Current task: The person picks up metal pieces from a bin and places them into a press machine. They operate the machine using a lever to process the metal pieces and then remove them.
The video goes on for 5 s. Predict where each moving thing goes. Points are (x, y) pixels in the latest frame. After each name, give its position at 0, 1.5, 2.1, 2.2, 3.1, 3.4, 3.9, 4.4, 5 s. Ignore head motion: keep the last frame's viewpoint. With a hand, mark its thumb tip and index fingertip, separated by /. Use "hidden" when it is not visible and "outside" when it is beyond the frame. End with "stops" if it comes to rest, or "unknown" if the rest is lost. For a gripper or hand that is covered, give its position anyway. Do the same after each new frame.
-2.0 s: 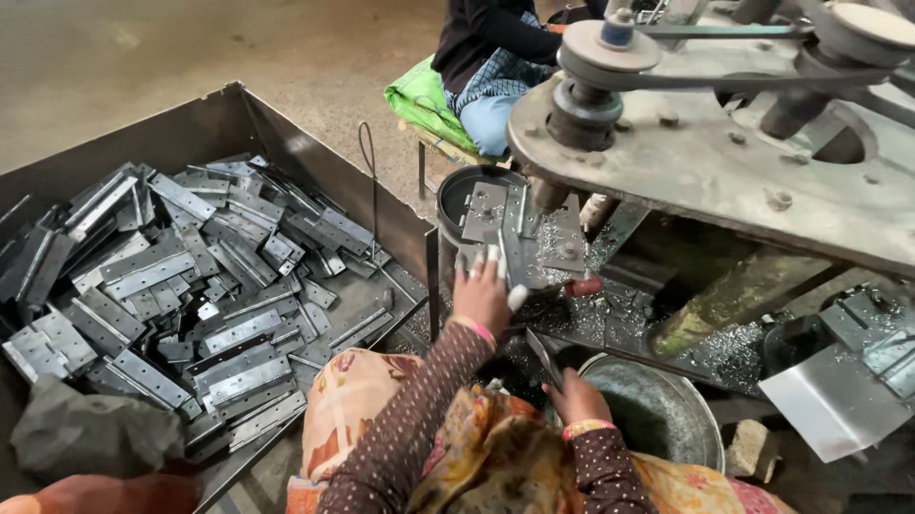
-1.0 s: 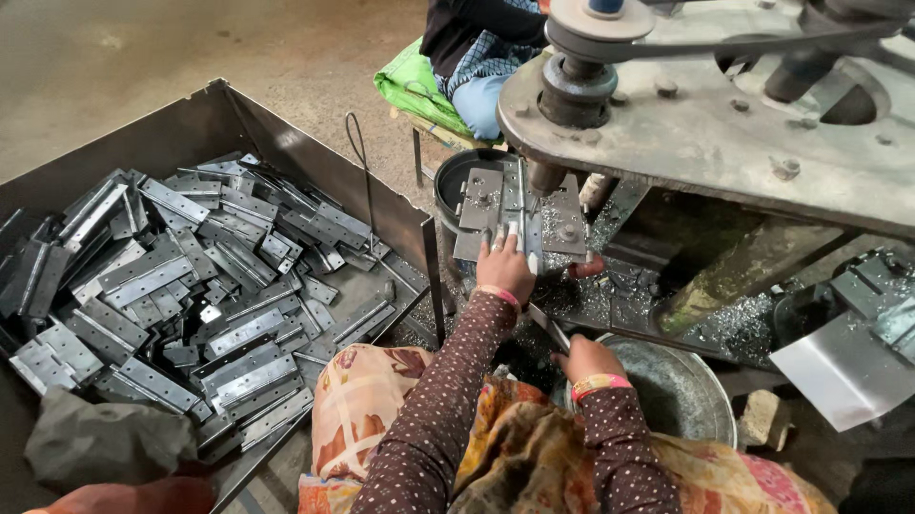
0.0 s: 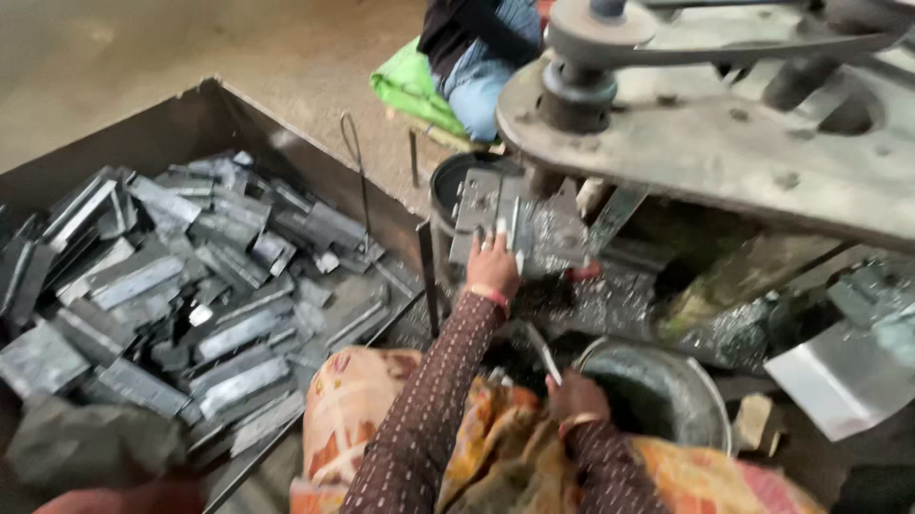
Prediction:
metal machine lever: (543, 353) (555, 331) (556, 327) (555, 326) (540, 346) (548, 326) (541, 336) (541, 344) (553, 362)
steel hinge: (512, 221) (513, 224) (519, 216) (483, 236) (514, 232) (512, 227) (508, 216) (510, 204) (513, 200)
left hand: (519, 255)/(507, 259) (511, 272)/(510, 271) (520, 229)/(509, 219) (517, 247)/(514, 231) (507, 264)/(501, 254) (509, 257)/(504, 255) (508, 254)/(504, 245) (509, 254)/(508, 254) (511, 259)/(510, 252)
right hand: (549, 379)/(566, 385) (562, 312)/(584, 311) (578, 306)/(600, 303) (578, 307)/(599, 304) (544, 377)/(564, 362) (552, 352)/(568, 341) (550, 365)/(564, 358) (542, 371)/(562, 368) (543, 380)/(567, 375)

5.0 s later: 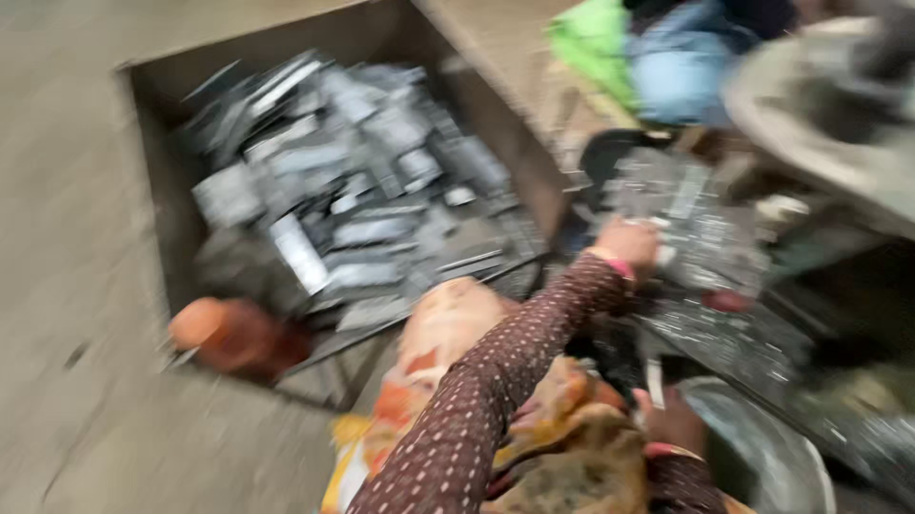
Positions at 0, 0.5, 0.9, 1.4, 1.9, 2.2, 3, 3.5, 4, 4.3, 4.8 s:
metal machine lever: (653, 376) (656, 370) (664, 376) (655, 355) (648, 361) (655, 353) (669, 333) (664, 341) (655, 358) (662, 349) (663, 337)
steel hinge: hidden (352, 240) (480, 172) (655, 251) (667, 231) (668, 233) (673, 215) (683, 206) (686, 198) (689, 180) (685, 181)
left hand: (654, 254)/(656, 247) (343, 261)/(348, 250) (470, 193)/(476, 183) (650, 291)/(644, 259) (658, 260)/(649, 255) (653, 268)/(646, 258) (670, 265)/(656, 255) (667, 249)/(654, 246) (665, 251)/(655, 254) (670, 227)/(660, 228) (666, 228)/(656, 227)
right hand: (637, 388)/(663, 394) (641, 392)/(667, 405) (652, 392)/(677, 401) (644, 386)/(670, 392) (642, 384)/(660, 395) (647, 380)/(667, 386) (661, 365)/(682, 373) (662, 370)/(683, 379) (650, 383)/(672, 394) (654, 375)/(677, 386) (658, 369)/(678, 378)

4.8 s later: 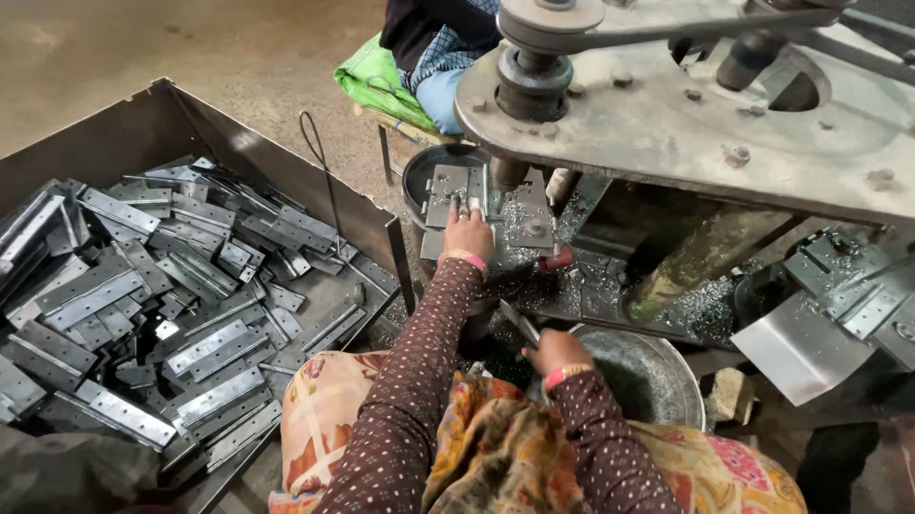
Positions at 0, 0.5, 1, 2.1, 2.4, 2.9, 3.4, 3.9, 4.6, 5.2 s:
metal machine lever: (520, 324) (519, 325) (530, 323) (522, 321) (521, 334) (521, 344) (518, 334) (519, 325) (532, 329) (543, 335)
steel hinge: (483, 190) (485, 197) (484, 243) (488, 231) (486, 221) (486, 213) (484, 195) (483, 193) (492, 189) (492, 189)
left hand: (485, 232)/(479, 234) (485, 243)/(479, 246) (493, 265)/(494, 252) (493, 256)/(484, 249) (485, 270)/(481, 260) (490, 250)/(481, 246) (488, 235)/(485, 233) (484, 241)/(481, 246) (330, 285)/(327, 281) (254, 341)/(255, 314)
right hand: (526, 353)/(545, 353) (528, 332)/(550, 335) (547, 303)/(577, 296) (533, 319)/(558, 313) (521, 370)/(543, 364) (524, 367)/(539, 361) (520, 361)/(536, 356) (524, 352)/(544, 346) (535, 358)/(558, 355) (547, 363)/(567, 358)

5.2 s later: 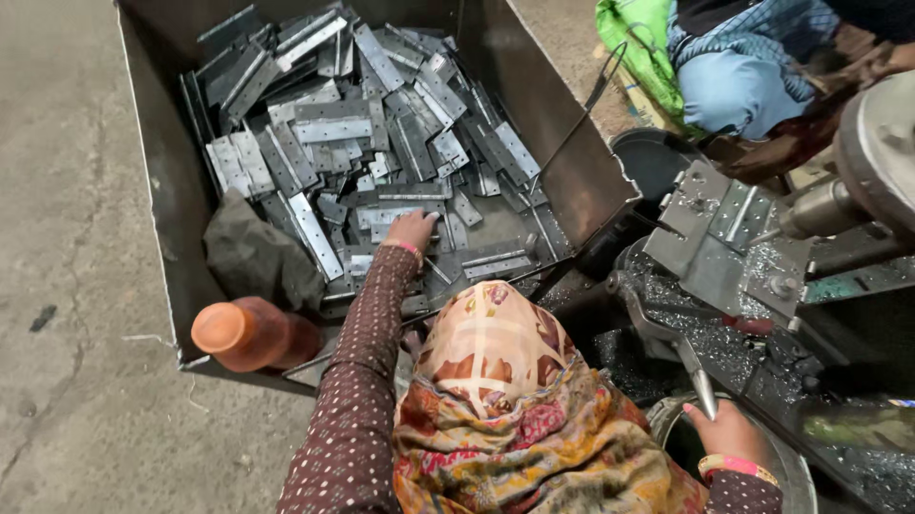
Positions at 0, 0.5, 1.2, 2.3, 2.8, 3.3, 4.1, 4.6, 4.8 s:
metal machine lever: (696, 377) (693, 383) (685, 375) (690, 364) (679, 372) (679, 382) (685, 368) (672, 379) (679, 370)
steel hinge: (400, 221) (400, 223) (669, 209) (726, 252) (724, 245) (719, 245) (732, 223) stops
left hand: (424, 240)/(435, 216) (433, 227)/(438, 217) (669, 198)/(695, 173) (712, 292)/(702, 280) (685, 296)/(681, 287) (713, 275)/(700, 267) (699, 277)/(687, 274) (709, 266)/(699, 264) (703, 266)/(696, 266)
right hand: (689, 406)/(710, 413) (682, 408)/(706, 417) (675, 403)/(700, 413) (678, 393)/(701, 399) (669, 400)/(677, 410) (668, 408)/(690, 419) (677, 397)/(683, 410) (667, 403)/(686, 411) (667, 399)/(689, 406)

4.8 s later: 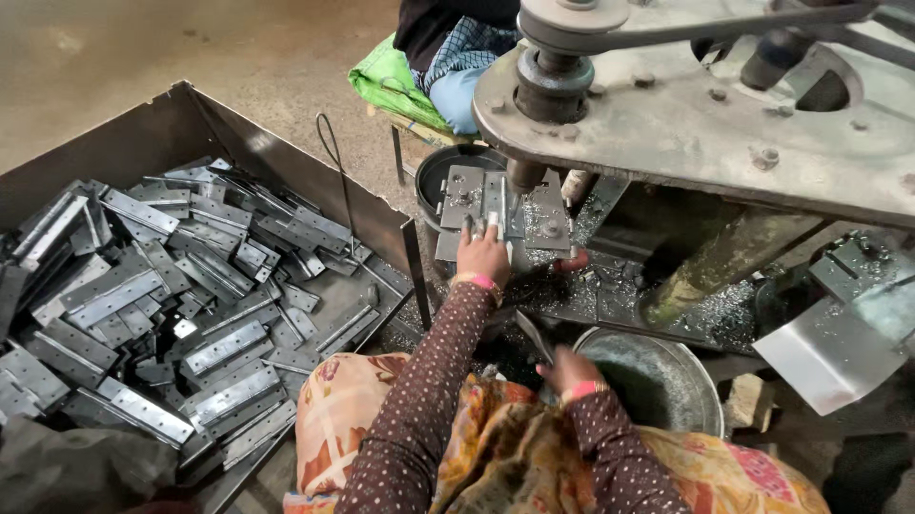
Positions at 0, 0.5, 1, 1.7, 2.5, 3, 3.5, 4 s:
metal machine lever: (535, 338) (536, 342) (552, 329) (548, 324) (532, 336) (538, 333) (536, 329) (536, 345)
steel hinge: (500, 204) (499, 186) (507, 267) (490, 243) (499, 233) (502, 219) (500, 202) (500, 203)
left hand: (499, 249)/(498, 250) (498, 232)/(495, 233) (520, 298)/(515, 278) (495, 255)/(470, 229) (495, 264)/(490, 258) (500, 250)/(495, 253) (498, 255)/(497, 255) (504, 246)/(501, 247)
right hand: (537, 368)/(557, 363) (537, 364)/(558, 368) (563, 303)/(588, 299) (563, 303)/(588, 301) (534, 373)/(556, 353) (543, 356)/(562, 349) (540, 365)/(555, 368) (539, 366)/(558, 370)

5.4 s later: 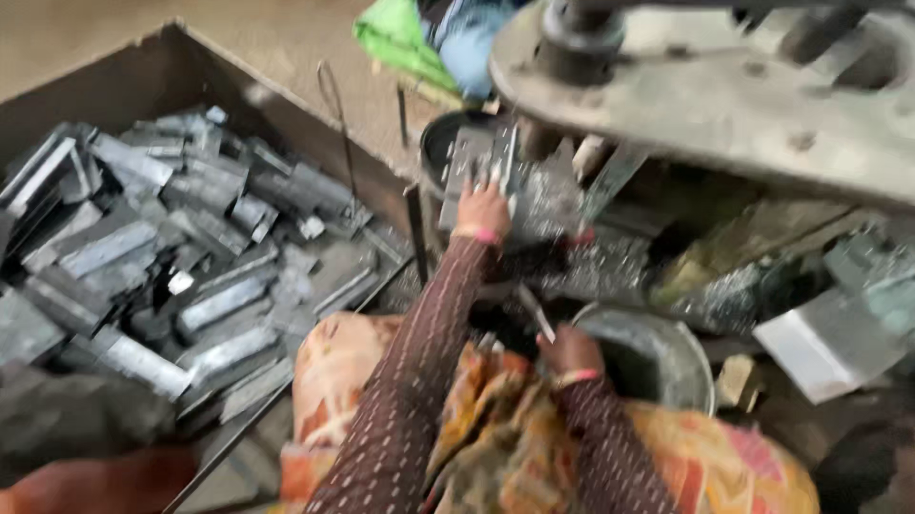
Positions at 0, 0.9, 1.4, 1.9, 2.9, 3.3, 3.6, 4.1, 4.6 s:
metal machine lever: (536, 313) (532, 305) (530, 324) (542, 307) (540, 311) (540, 300) (533, 319) (536, 285) (543, 291)
steel hinge: hidden hidden hidden hidden (434, 187) (504, 229) (505, 200) (503, 195) (510, 203)
left hand: (501, 207)/(497, 210) (496, 199)/(493, 200) (493, 203)/(490, 204) (344, 255)/(340, 241) (424, 211)/(438, 186) (504, 265)/(499, 254) (507, 230)/(504, 217) (506, 213)/(493, 210) (513, 245)/(504, 243)
right hand: (538, 341)/(558, 351) (534, 332)/(557, 337) (533, 344)/(551, 346) (544, 333)/(568, 333) (544, 339)/(565, 338) (541, 327)/(561, 325) (535, 340)/(554, 348) (540, 311)/(560, 310) (544, 317)/(565, 317)

